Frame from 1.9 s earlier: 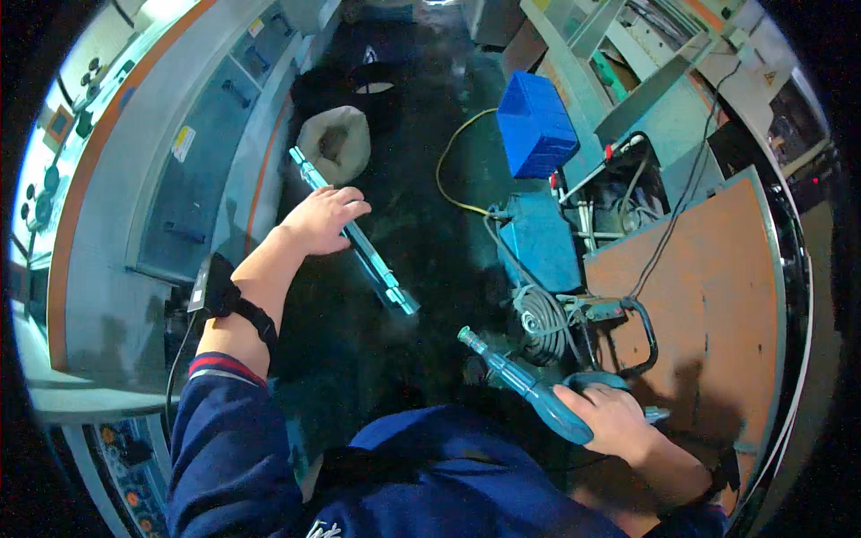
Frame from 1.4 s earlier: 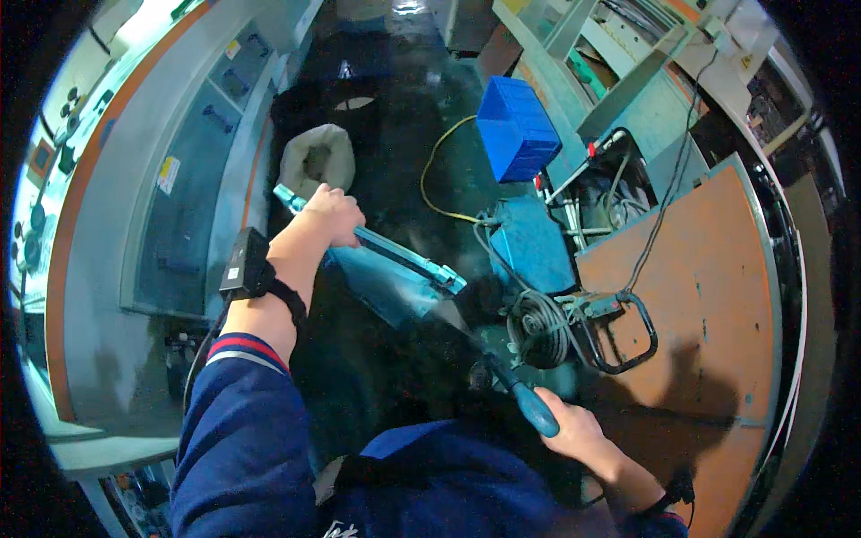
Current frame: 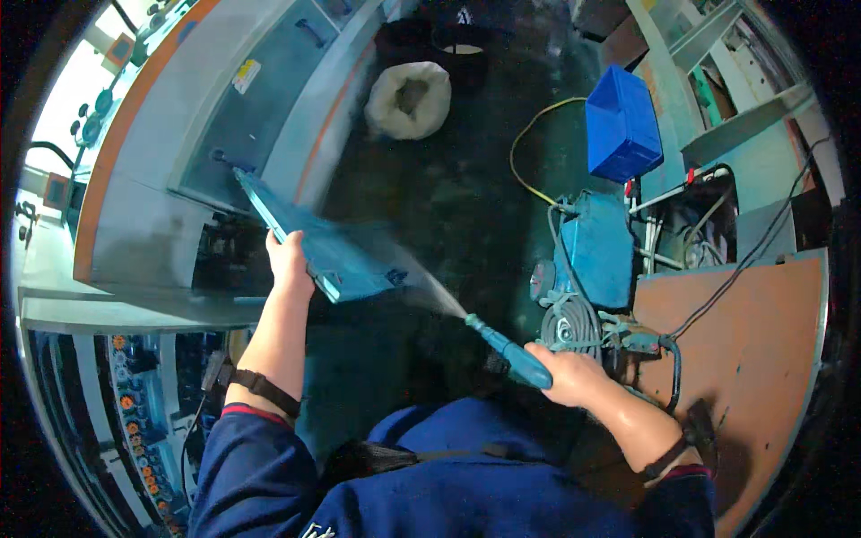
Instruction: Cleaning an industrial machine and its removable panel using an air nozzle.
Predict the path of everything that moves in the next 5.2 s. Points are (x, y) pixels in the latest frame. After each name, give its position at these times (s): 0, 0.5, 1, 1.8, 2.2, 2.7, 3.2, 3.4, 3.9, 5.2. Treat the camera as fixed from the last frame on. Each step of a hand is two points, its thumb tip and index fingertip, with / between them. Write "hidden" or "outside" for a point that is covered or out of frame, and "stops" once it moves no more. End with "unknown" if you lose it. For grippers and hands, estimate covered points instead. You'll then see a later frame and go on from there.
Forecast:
blue rectangular machine panel: (327, 250) (341, 208) (344, 124) (323, 96) (325, 70) (329, 77) (325, 78) (311, 101) (299, 101) (289, 177)
teal spray nozzle gun: (515, 355) (541, 303) (584, 292) (596, 330) (584, 329) (564, 302) (563, 294) (563, 300) (548, 285) (404, 340)
left hand: (301, 228)/(283, 226) (311, 176)/(322, 187) (327, 90)/(333, 98) (270, 74)/(286, 81) (288, 77)/(273, 64) (292, 94)/(286, 84) (293, 94)/(285, 88) (263, 125)/(255, 119) (263, 139)/(260, 123) (368, 516)/(360, 509)
right hand: (546, 382)/(532, 350) (561, 336)/(553, 298) (581, 334)/(600, 297) (582, 373)/(615, 342) (568, 371)/(599, 338) (555, 352)/(584, 314) (555, 340)/(586, 302) (554, 346)/(583, 312) (546, 328)/(570, 287) (447, 359)/(417, 329)

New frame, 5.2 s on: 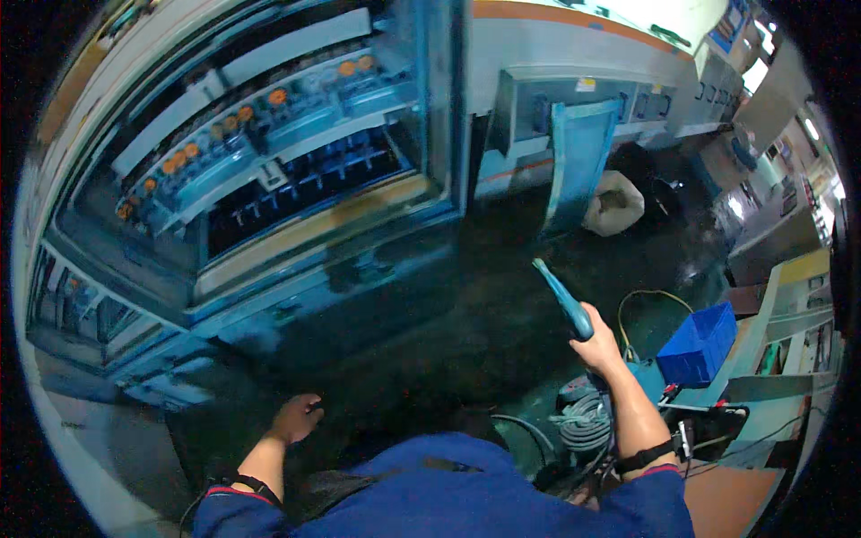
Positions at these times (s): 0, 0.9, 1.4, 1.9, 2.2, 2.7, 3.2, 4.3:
teal spray nozzle gun: (566, 303) (198, 350) (418, 217) (189, 347) (286, 294) (204, 328) (368, 213) (356, 155)
black hose: hidden (451, 471) (467, 476) (407, 508) (443, 507) (374, 531) (447, 474) (389, 358)
left hand: (321, 411)/(316, 399) (278, 500)/(272, 494) outside (259, 518)/(255, 510) outside (226, 495)/(223, 485) (249, 514)/(246, 511) (257, 289)/(249, 280)
right hand: (577, 338)/(584, 303) (229, 360)/(210, 332) (435, 242)/(436, 204) (207, 363)/(200, 339) (300, 320)/(303, 287) (222, 354)/(220, 327) (390, 238)/(390, 197) (360, 169)/(357, 150)

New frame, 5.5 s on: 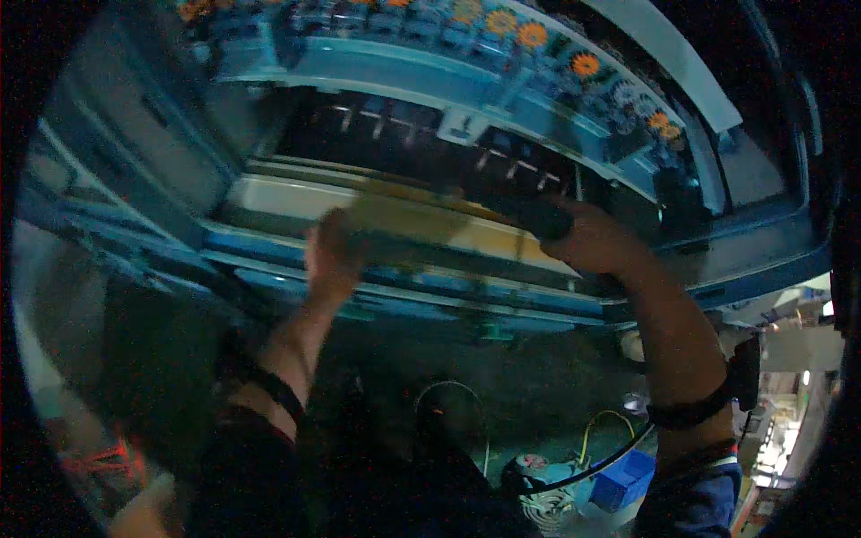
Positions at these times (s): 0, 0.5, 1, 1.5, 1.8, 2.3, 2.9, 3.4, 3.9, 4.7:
teal spray nozzle gun: (535, 217) (239, 125) (199, 130) (200, 131) (242, 135) (447, 172) (624, 247) (411, 198) (192, 152) (216, 151)
black hose: (579, 477) (493, 456) (441, 474) (350, 480) (367, 493) (404, 501) (509, 484) (406, 514) (378, 518) (355, 506)
left hand: (365, 250)/(345, 220) (413, 491)/(425, 465) (366, 502)/(364, 485) (278, 493)/(285, 476) (266, 489)/(280, 475) (270, 448)/(275, 426) (225, 450)/(224, 440) (180, 407)/(181, 394) (142, 405)/(145, 397) (149, 403)/(153, 400)
right hand: (547, 248)/(546, 205) (253, 156)/(258, 113) (218, 152)/(224, 113) (213, 148)/(223, 131) (253, 154)/(267, 146) (463, 200)/(472, 193) (631, 269)/(630, 261) (428, 240)/(425, 178) (193, 190)/(217, 130) (221, 177)/(243, 161)

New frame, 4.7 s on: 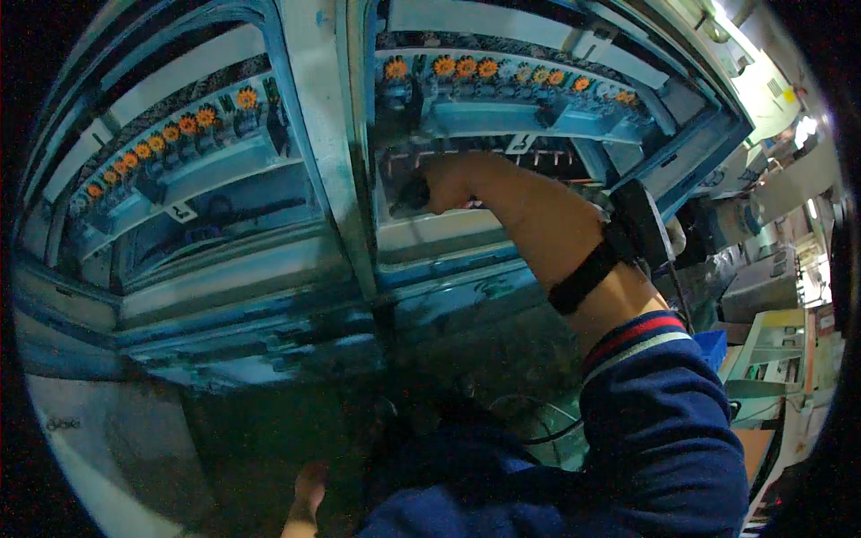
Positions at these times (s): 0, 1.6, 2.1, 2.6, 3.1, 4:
teal spray nozzle gun: (414, 192) (635, 223) (659, 265) (685, 297) (664, 340) (455, 449)
black hose: (545, 438) (578, 423) (572, 455) (579, 474) (588, 473) (540, 499)
left hand: (322, 469)/(323, 465) (333, 429)/(338, 428) (316, 424)/(312, 418) (329, 438)/(325, 429) (359, 500)/(346, 489) (284, 518)/(279, 513)
right hand: (440, 206)/(438, 194) (631, 245)/(632, 218) (651, 297)/(670, 269) (685, 331)/(699, 296) (669, 372)/(685, 331) (496, 473)/(493, 436)

